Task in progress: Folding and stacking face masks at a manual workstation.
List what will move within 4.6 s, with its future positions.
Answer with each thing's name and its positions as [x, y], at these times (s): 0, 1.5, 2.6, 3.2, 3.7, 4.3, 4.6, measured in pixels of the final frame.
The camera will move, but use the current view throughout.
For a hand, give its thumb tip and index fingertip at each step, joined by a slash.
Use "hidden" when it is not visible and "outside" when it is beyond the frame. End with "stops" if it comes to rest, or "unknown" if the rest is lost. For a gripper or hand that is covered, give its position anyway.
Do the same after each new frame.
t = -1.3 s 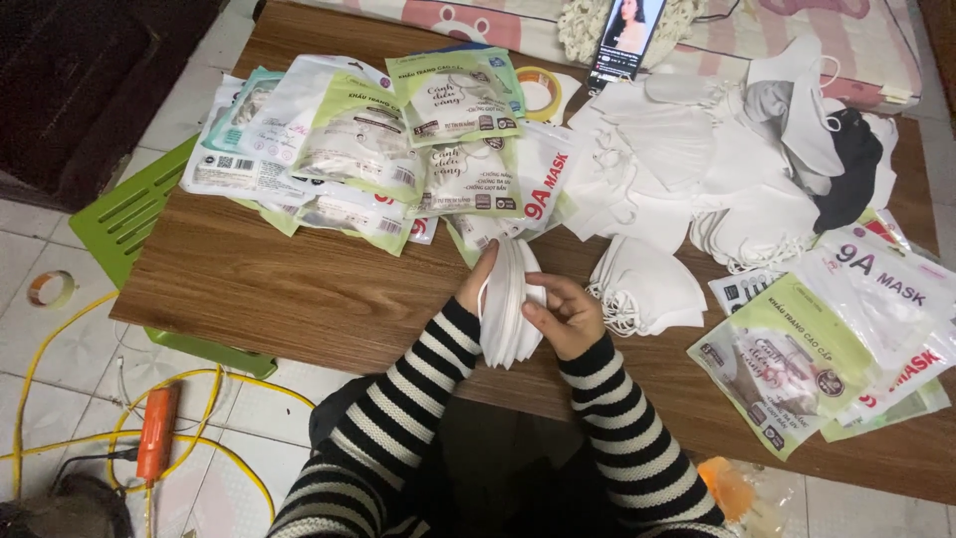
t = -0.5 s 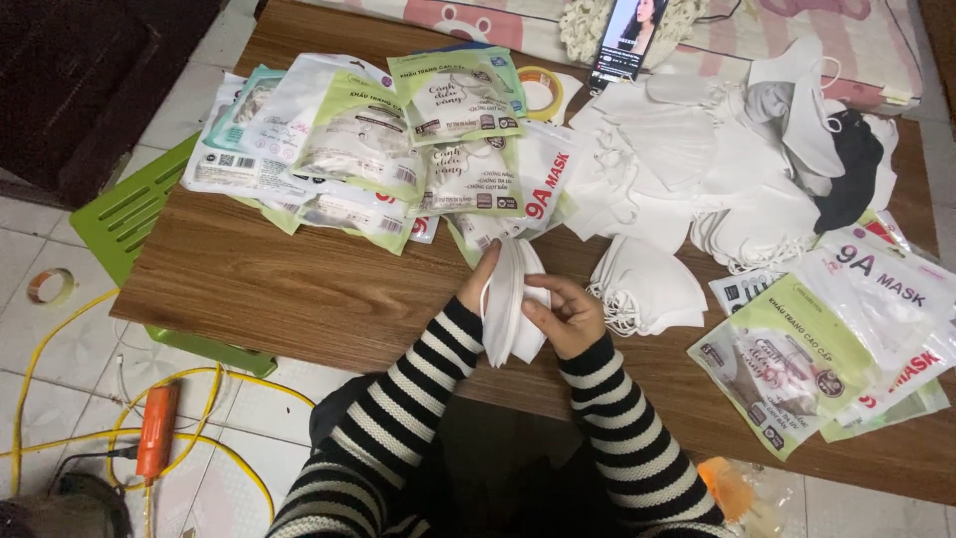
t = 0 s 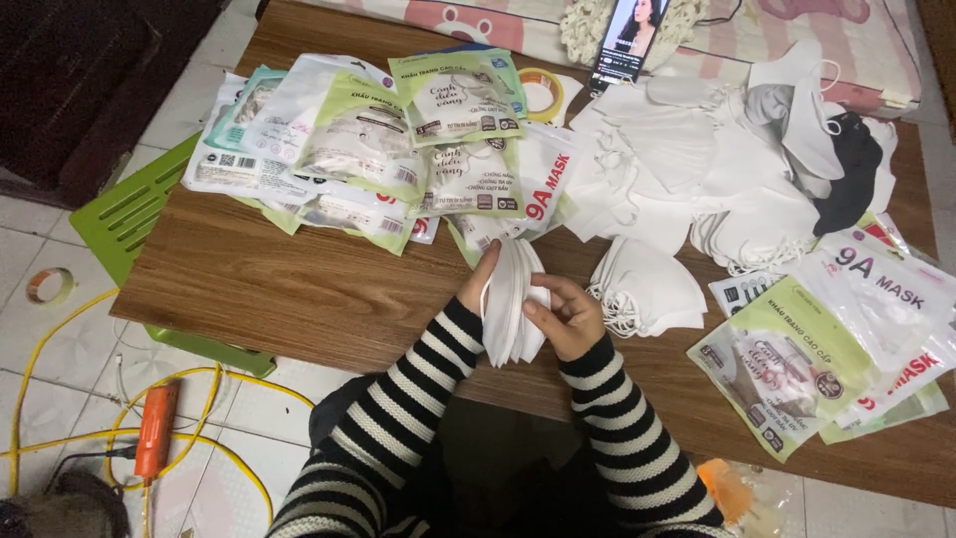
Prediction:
stack of white folded masks: [511, 302] [515, 305] [518, 303] [520, 307] [536, 310] [540, 277] [540, 286]
left hand: [493, 242]/[512, 249] [492, 242]/[513, 248] [494, 243]/[514, 247] [501, 243]/[521, 254] [537, 254]/[522, 248] [526, 294]/[521, 283] [526, 304]/[527, 269]
right hand: [521, 304]/[530, 280] [530, 299]/[534, 277] [533, 303]/[538, 273] [533, 300]/[542, 271] [550, 297]/[568, 261] [555, 307]/[569, 268] [552, 307]/[564, 276]

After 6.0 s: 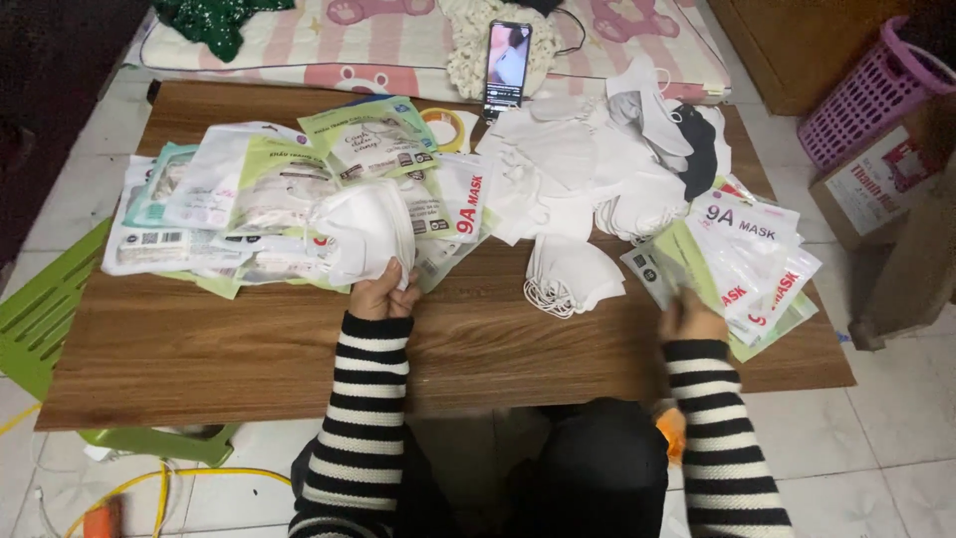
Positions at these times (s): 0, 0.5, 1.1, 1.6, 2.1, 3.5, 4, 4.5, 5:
stack of white folded masks: [366, 232] [356, 231] [504, 312] [511, 312] [549, 276] [549, 277] [542, 279] [543, 279] [481, 318]
green and clear mask pouch: [687, 272] [460, 317] [429, 311] [429, 311] [435, 323] [425, 333] stops
left hand: [398, 251]/[395, 253] [389, 257]/[389, 256] [476, 340]/[483, 322] [488, 320]/[485, 305] [508, 333]/[480, 285] [467, 309]/[457, 281] [476, 306]/[472, 289] [468, 305]/[455, 275] [477, 309]/[461, 283]
right hand: [672, 309]/[679, 299] [427, 307]/[436, 297] [530, 310]/[514, 301] [503, 323]/[503, 299] [546, 274]/[560, 261] [545, 274]/[558, 256] [537, 278]/[547, 260] [539, 279]/[549, 258] [497, 321]/[492, 306]

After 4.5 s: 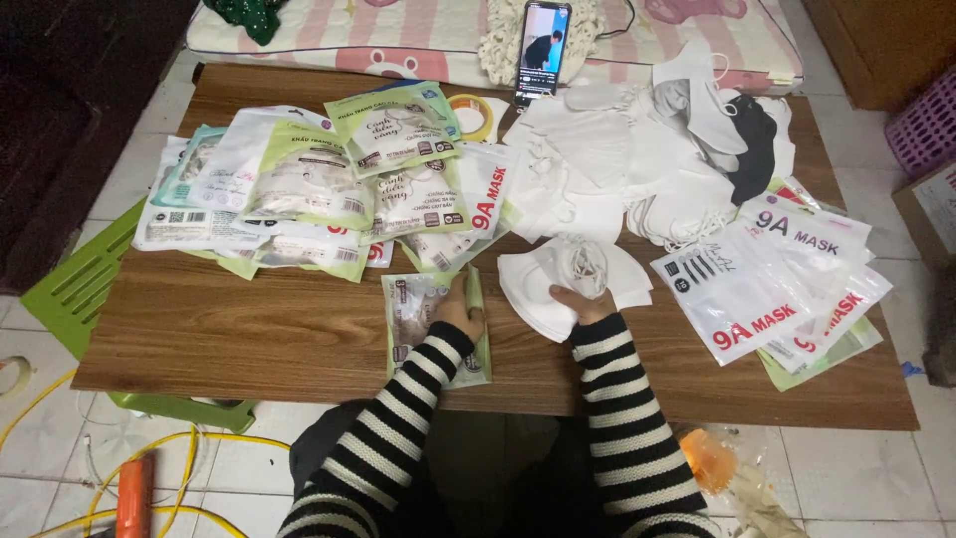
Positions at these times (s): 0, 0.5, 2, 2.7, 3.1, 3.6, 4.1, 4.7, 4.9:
stack of white folded masks: [553, 284] [488, 319] [507, 307] [511, 309] [534, 299] [578, 283] stops
left hand: [474, 305]/[464, 274] [484, 310]/[471, 282] [482, 299]/[464, 283] [489, 313]/[475, 291] [479, 313]/[474, 293] [484, 313]/[471, 302] [508, 321]/[480, 294] [520, 325]/[492, 297] [524, 338]/[497, 301]
right hand: [547, 284]/[561, 262] [504, 324]/[502, 307] [519, 310]/[517, 291] [534, 328]/[527, 306] [552, 317]/[546, 296] [586, 286]/[585, 283] [586, 293]/[586, 280] [579, 297]/[582, 280] [579, 301]/[584, 278]

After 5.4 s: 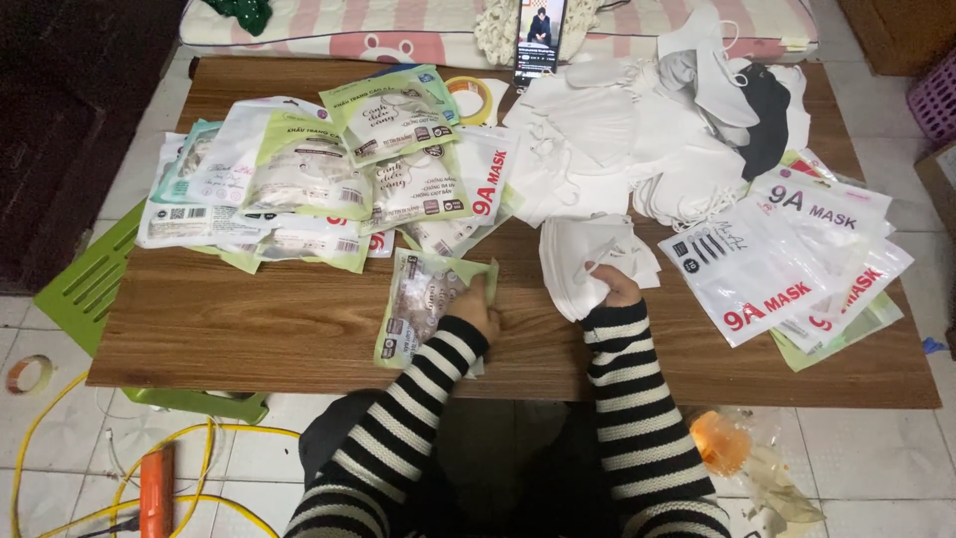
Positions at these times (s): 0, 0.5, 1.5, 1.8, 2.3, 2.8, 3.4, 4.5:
stack of white folded masks: [580, 265] [575, 269] [513, 301] [502, 307] [453, 316] [498, 325] [462, 278] [384, 142]
green and clear mask pouch: [436, 311] [438, 318] [437, 309] [450, 305] [450, 313] [515, 329] [475, 274] [379, 132]
left hand: [489, 311]/[480, 277] [494, 313]/[485, 286] [485, 287]/[475, 276] [473, 305]/[467, 280] [514, 325]/[513, 288] [504, 286]/[473, 256] [439, 277]/[422, 284] [494, 289]/[492, 273]
right hand: [583, 285]/[587, 265] [594, 276]/[591, 265] [510, 307]/[512, 285] [506, 321]/[510, 312] [502, 313]/[501, 303] [533, 302]/[531, 284] [574, 269]/[572, 244] [604, 267]/[632, 241]

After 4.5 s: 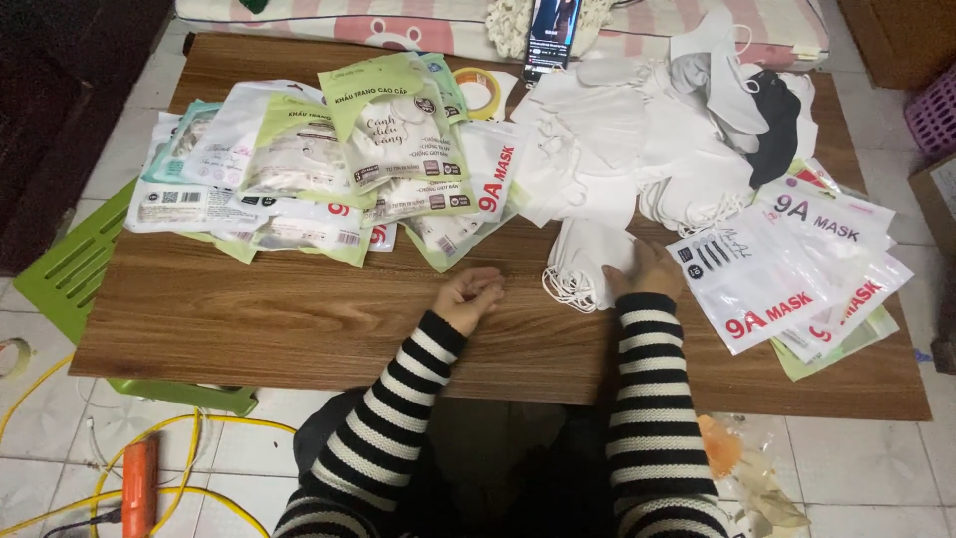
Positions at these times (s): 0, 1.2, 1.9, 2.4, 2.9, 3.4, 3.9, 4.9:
white folded face mask: [600, 259] [514, 290] [500, 293] [492, 290] hidden hidden hidden hidden
white folded face mask: hidden [614, 257] [591, 257] [595, 248] [511, 296] [507, 299] [506, 297] hidden
white folded face mask: hidden hidden hidden hidden [609, 258] [609, 258] [589, 258] [523, 295]
left hand: [498, 286]/[496, 270] [484, 271]/[489, 271] [475, 268]/[476, 263] [467, 267]/[471, 267] [471, 266]/[475, 265] [474, 272]/[479, 269] [471, 270]/[473, 267] [468, 265]/[468, 261]
right hand: [608, 268]/[637, 244] [528, 285]/[543, 279] [596, 264]/[626, 238] [609, 254]/[625, 248] [527, 283]/[539, 283] [528, 282]/[533, 272] [591, 256]/[617, 227] [534, 276]/[540, 271]

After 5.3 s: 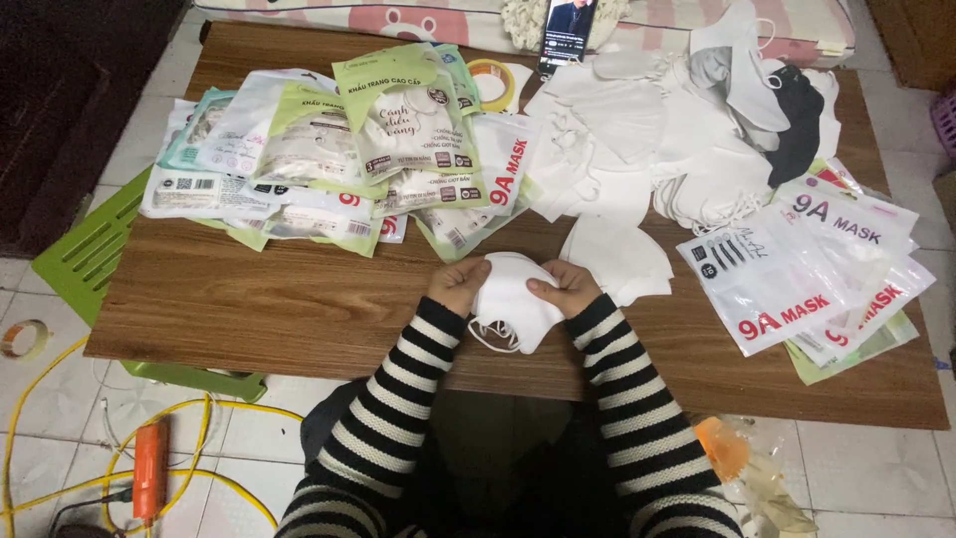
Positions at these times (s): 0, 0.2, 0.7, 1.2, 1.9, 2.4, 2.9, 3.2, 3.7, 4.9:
white folded face mask: [623, 256] [623, 256] [602, 254] [592, 247] [515, 294] [513, 293] [510, 291] [492, 282] hidden hidden
white folded face mask: hidden hidden hidden hidden [615, 247] [615, 247] [584, 248] [547, 283] [512, 298] [514, 295]
right hand: [527, 277]/[537, 279] [521, 279]/[532, 281] [609, 252]/[638, 231] [626, 237]/[631, 235] [534, 276]/[543, 273] [587, 247]/[593, 242] [606, 238]/[611, 234] [571, 260]/[572, 251] [529, 277]/[536, 273] [611, 267]/[634, 251]

